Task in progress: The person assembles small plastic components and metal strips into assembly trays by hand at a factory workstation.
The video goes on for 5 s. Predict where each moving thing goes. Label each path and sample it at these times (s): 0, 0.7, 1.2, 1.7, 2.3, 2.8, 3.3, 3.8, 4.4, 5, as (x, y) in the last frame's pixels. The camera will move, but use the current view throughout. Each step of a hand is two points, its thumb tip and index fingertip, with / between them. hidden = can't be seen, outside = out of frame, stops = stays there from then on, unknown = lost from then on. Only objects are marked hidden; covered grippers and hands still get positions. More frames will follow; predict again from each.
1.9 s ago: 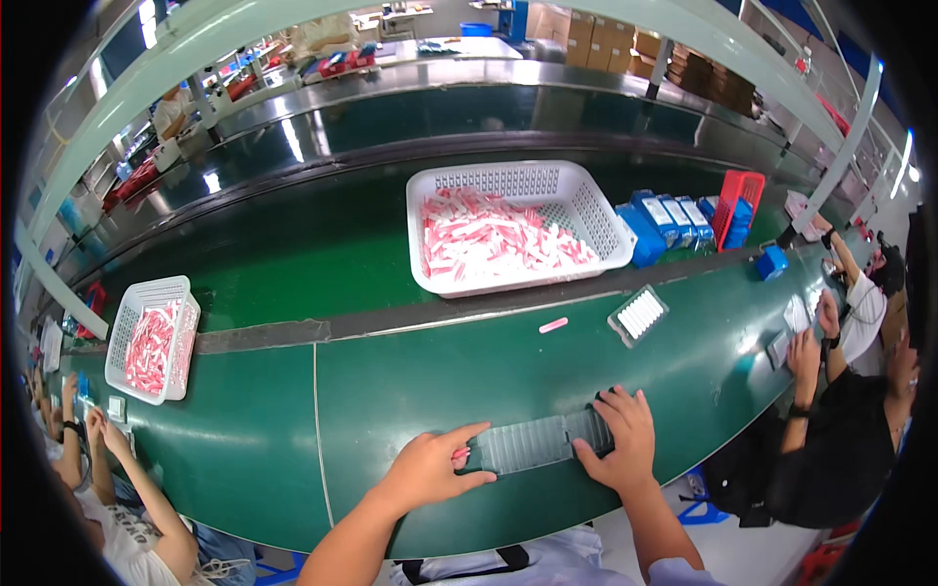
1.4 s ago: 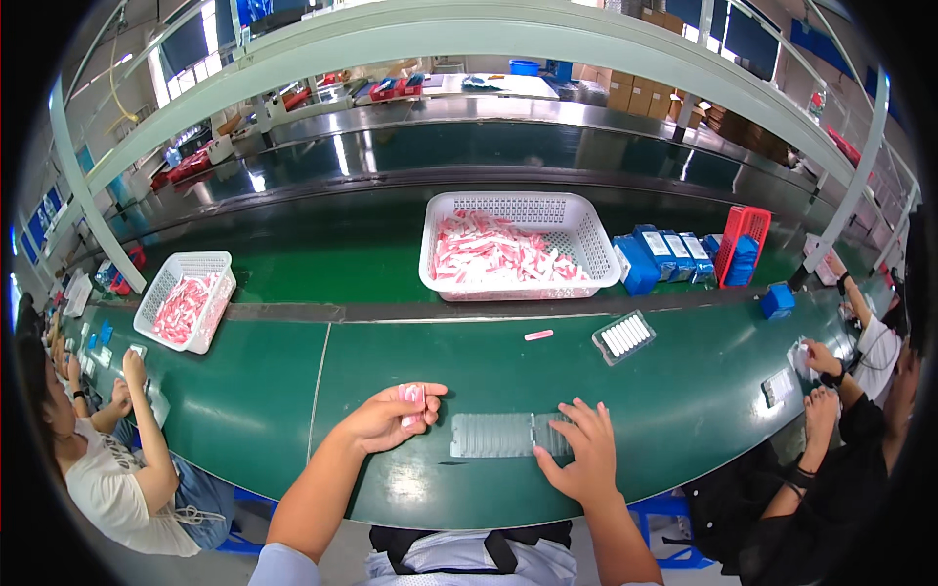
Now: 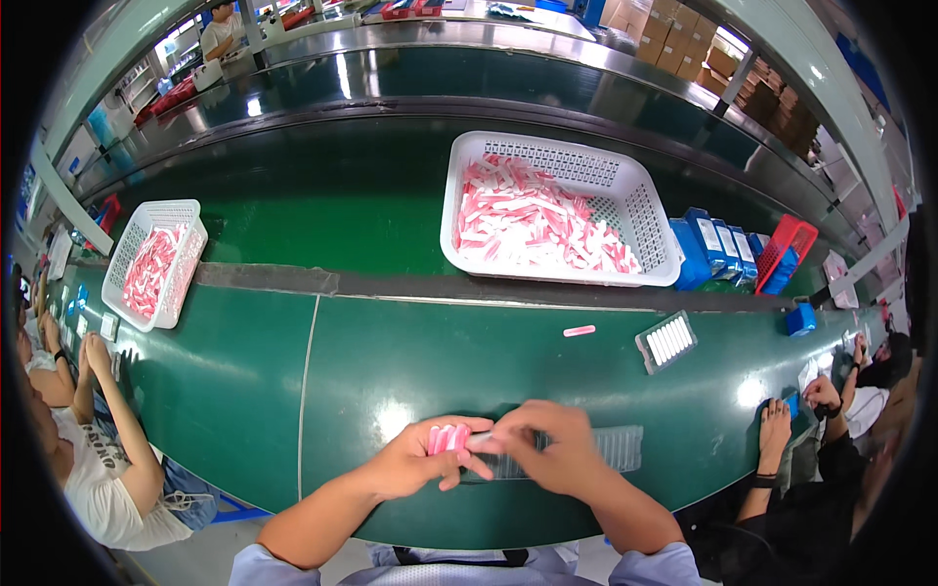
bunch of pink and white strips: (447, 438) (429, 420) (434, 424) (437, 434) (460, 455) (461, 462) (465, 467) (456, 456) (445, 443) (444, 439)
pink and white strip: (478, 438) (503, 423) (485, 454) stops
pink and white strip: hidden hidden hidden hidden hidden hidden hidden (489, 452) (520, 413) (503, 460)
left hand: (467, 457)/(486, 422) (449, 423)/(465, 410) (449, 432)/(469, 414) (459, 446)/(479, 429) (476, 470)/(491, 421) (478, 469)/(493, 422) (474, 478)/(498, 480) (474, 462)/(490, 458) (466, 454)/(482, 447) (464, 445)/(477, 437)
right hand: (500, 442)/(499, 433) (524, 434)/(520, 429) (492, 484)/(492, 453) (528, 445)/(528, 437) (485, 461)/(488, 444) (477, 466)/(485, 457) (489, 480)/(495, 467) (495, 459)/(493, 447) (533, 429)/(529, 418) (511, 454)/(509, 413)

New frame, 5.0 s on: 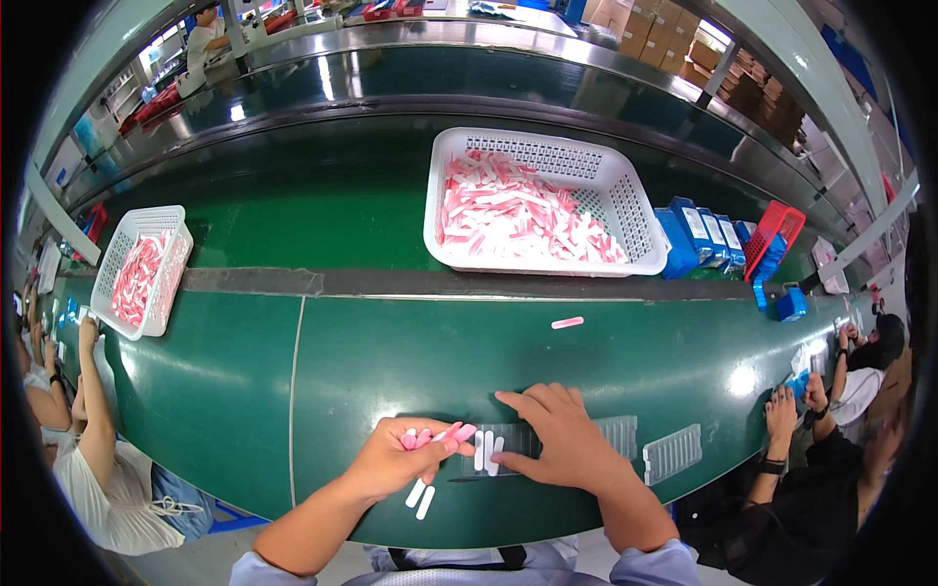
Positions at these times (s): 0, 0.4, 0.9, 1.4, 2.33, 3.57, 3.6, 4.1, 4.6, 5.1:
bunch of pink and white strips: (437, 437) (436, 440) (442, 446) (432, 441) (407, 425) (431, 532) (434, 532) (434, 532) (471, 517) (468, 511)
pink and white strip: hidden (522, 419) (508, 450) (507, 448) (506, 456) (509, 448) stops
pink and white strip: hidden hidden hidden (521, 433) (514, 456) (518, 448) stops
pink and white strip: hidden hidden hidden hidden hidden (543, 432) (545, 435) (528, 457) stops
left hand: (457, 441)/(470, 433) (460, 444)/(472, 442) (467, 449)/(479, 449) (464, 447)/(473, 442) (437, 429)/(446, 431) (447, 527)/(436, 509) (447, 532)/(436, 510) (433, 552)/(432, 521) (470, 524)/(476, 519) (472, 520)/(474, 519)
right hand: (505, 449)/(501, 408) (533, 428)/(539, 417) (508, 479)/(515, 450) (528, 451)/(534, 438) (511, 446)/(507, 438) (544, 449)/(541, 440) (546, 453)/(544, 444) (534, 486)/(542, 462) (518, 521)/(493, 495) (547, 471)/(545, 464)

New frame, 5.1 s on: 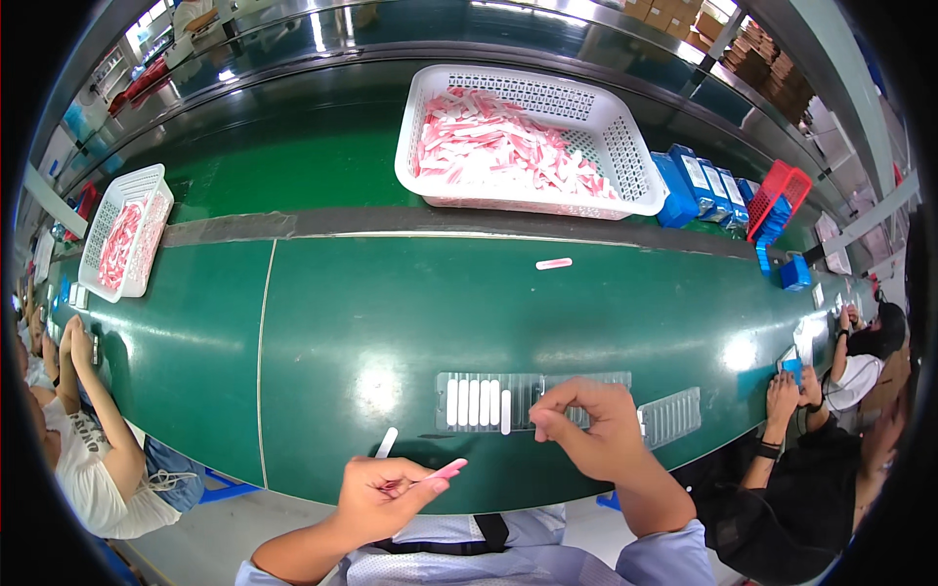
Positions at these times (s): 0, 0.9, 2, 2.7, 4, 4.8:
bunch of pink and white strips: (441, 473) (439, 461) hidden hidden (448, 406) (371, 426)
pink and white strip: hidden hidden (580, 404) (551, 403) (540, 389) (512, 404)
left hand: (445, 483)/(447, 482) (471, 454)/(472, 444) (488, 445)/(494, 407) (485, 440)/(486, 410) (469, 400)/(463, 394) (408, 431)/(389, 408)
right hand: (527, 430)/(524, 423) (525, 414)/(518, 379) (594, 393)/(584, 386) (569, 407)/(569, 410) (552, 403)/(547, 403) (506, 442)/(523, 418)

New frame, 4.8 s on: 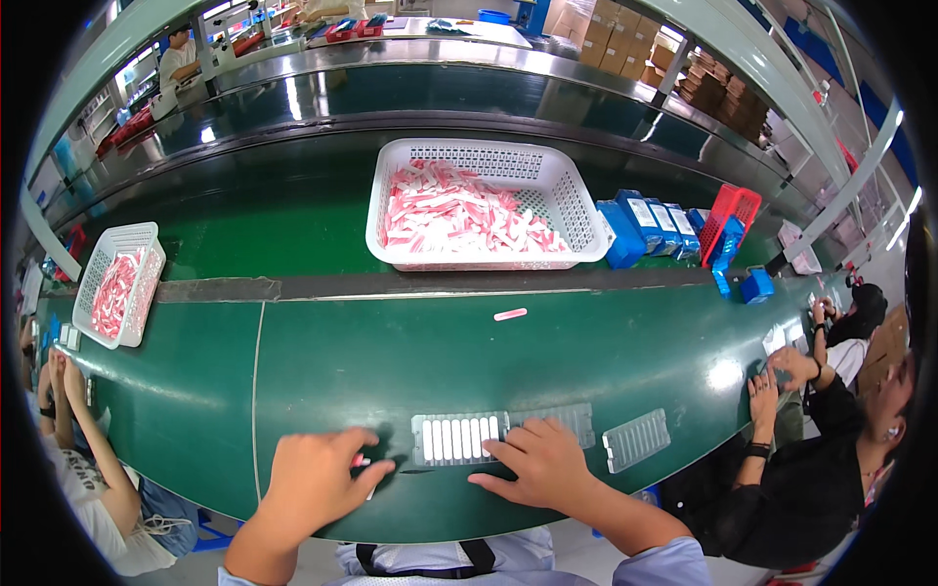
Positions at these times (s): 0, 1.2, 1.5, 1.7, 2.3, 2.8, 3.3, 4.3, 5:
bunch of pink and white strips: (359, 461) (472, 437) (449, 433) (441, 436) (438, 451) (448, 464) (447, 473) (451, 474) (456, 463)
pink and white strip: hidden (548, 395) (556, 387) (555, 403) (529, 431) stops
pink and white strip: hidden hidden hidden hidden hidden hidden (577, 377) (531, 424) (532, 442)
left hand: (392, 465)/(374, 445) (505, 441)/(489, 441) (481, 436)/(464, 437) (471, 439)/(456, 439) (470, 453)/(458, 457) (482, 463)/(478, 466) (482, 473)/(483, 470) (489, 473)/(493, 471) (479, 484)/(503, 455)
right hand: (483, 473)/(496, 450) (565, 396)/(556, 392) (583, 383)/(573, 380) (570, 409)/(565, 399) (538, 470)/(532, 445) (512, 446)/(509, 443) (589, 387)/(584, 389) (521, 450)/(518, 443) (535, 437)/(531, 427)

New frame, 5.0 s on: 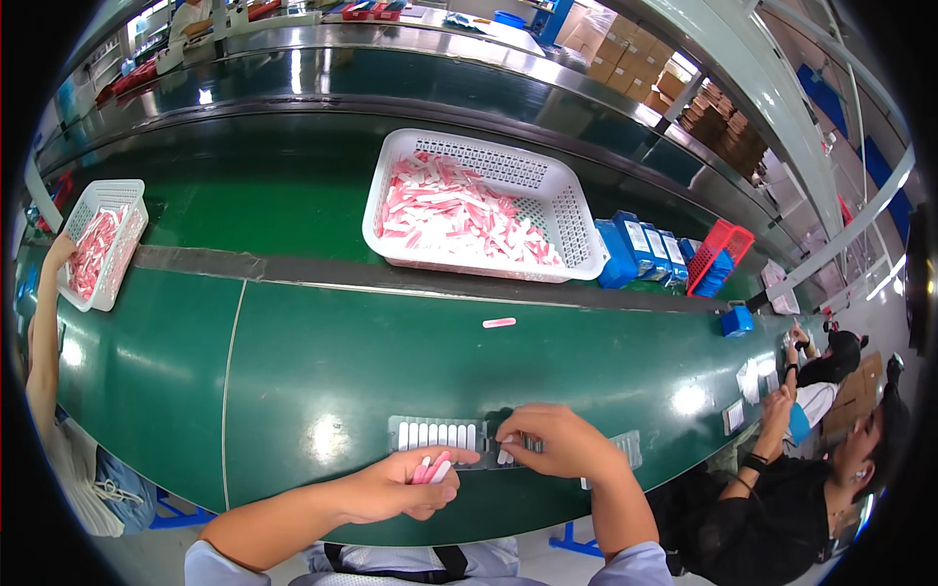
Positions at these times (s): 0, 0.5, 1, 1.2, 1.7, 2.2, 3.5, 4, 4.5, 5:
bunch of pink and white strips: (431, 469) (439, 470) (439, 484) (445, 476) (443, 479) (443, 479) (446, 488) (421, 443) (398, 453) (438, 465)
pink and white strip: hidden hidden (475, 487) (553, 420) (532, 431) (519, 441) stops
pink and white strip: hidden hidden hidden hidden hidden hidden hidden (439, 495) (435, 487) (552, 437)
left hand: (455, 492)/(479, 464) (452, 483)/(478, 479) (460, 493)/(484, 483) (462, 488)/(480, 485) (461, 490)/(477, 486) (460, 489)/(480, 484) (459, 502)/(493, 484) (447, 454)/(452, 427) (430, 454)/(419, 439) (453, 473)/(466, 453)
right hand: (511, 448)/(508, 438) (470, 471)/(468, 449) (505, 478)/(493, 470) (560, 437)/(556, 425) (543, 448)/(546, 440) (494, 488)/(500, 457) (527, 446)/(520, 409) (458, 516)/(459, 498) (446, 489)/(452, 478) (565, 446)/(567, 436)

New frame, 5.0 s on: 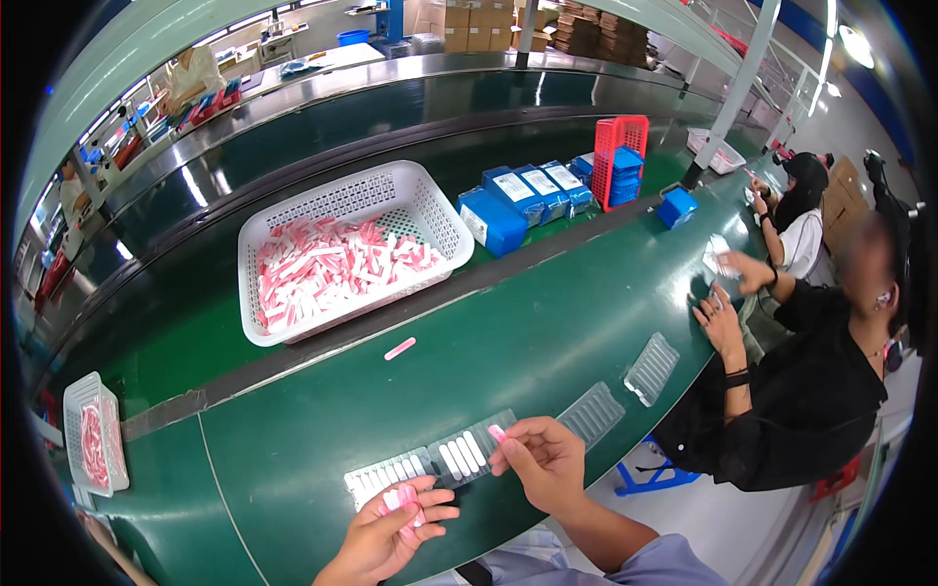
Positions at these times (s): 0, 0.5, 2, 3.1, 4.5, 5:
bunch of pink and white strips: (403, 502) (418, 508) (430, 518) (426, 516) (433, 519) (436, 514)
left hand: (416, 506)/(429, 480) (432, 518)/(450, 493) (443, 518)/(470, 503) (440, 521)/(465, 500) (445, 524)/(472, 506) (448, 518)/(474, 493)
right hand: (509, 441)/(506, 431) (491, 449)/(478, 440) (453, 497)/(450, 486) (485, 478)/(479, 455) (513, 443)/(487, 403) (487, 446)/(476, 419)

